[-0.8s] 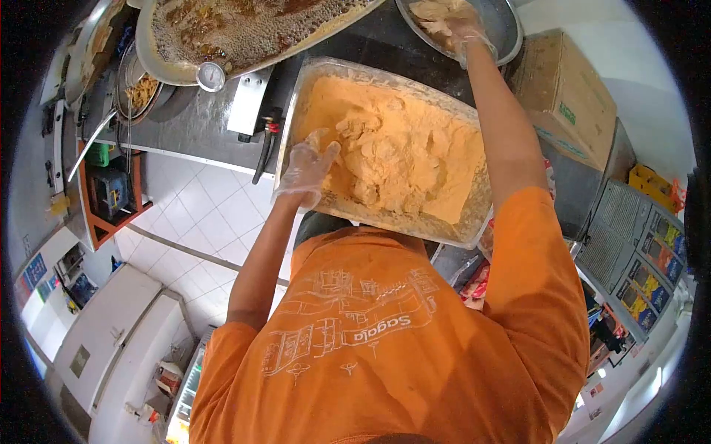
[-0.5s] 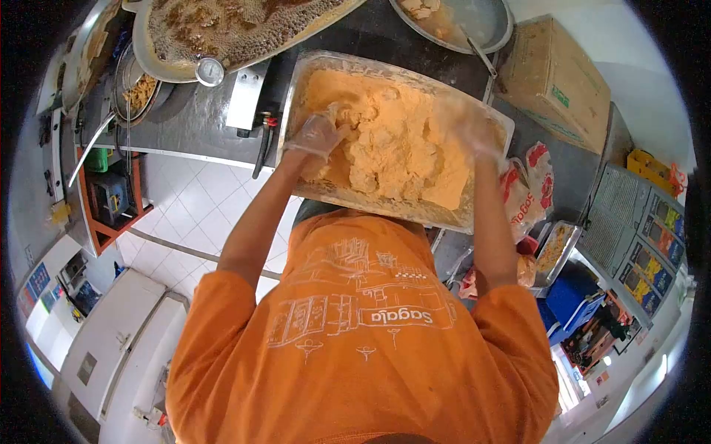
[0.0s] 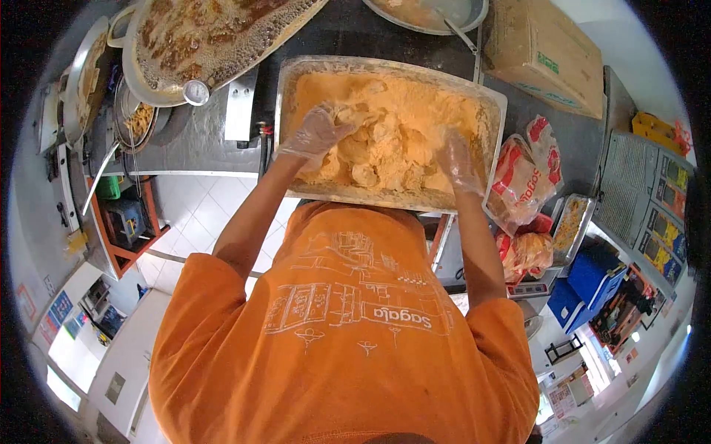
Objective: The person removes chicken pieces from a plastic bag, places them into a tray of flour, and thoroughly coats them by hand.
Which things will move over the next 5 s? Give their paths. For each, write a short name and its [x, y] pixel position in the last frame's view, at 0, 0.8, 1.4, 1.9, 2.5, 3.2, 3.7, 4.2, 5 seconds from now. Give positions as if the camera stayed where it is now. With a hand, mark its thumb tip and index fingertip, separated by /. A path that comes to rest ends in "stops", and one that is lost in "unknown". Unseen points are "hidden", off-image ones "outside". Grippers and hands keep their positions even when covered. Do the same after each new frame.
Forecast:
floured chicken piece: hidden [377, 110] outside [455, 11] [455, 11] [455, 11] [455, 11] hidden hidden
floured chicken piece: hidden hidden hidden hidden hidden [386, 145] [392, 123] outside [456, 10]
left hand: [358, 126]/[346, 115] [359, 99]/[378, 103] [330, 136]/[316, 121] [331, 154]/[330, 138] [333, 149]/[332, 134] [382, 132]/[356, 130] [376, 126]/[369, 110] [345, 147]/[325, 133] [357, 143]/[345, 122]
right hand: [438, 144]/[442, 129] [397, 119]/[397, 96] outside [442, 102]/[451, 99] [448, 153]/[456, 139] [405, 160]/[408, 136] [415, 138]/[421, 116] outside [427, 154]/[436, 131]

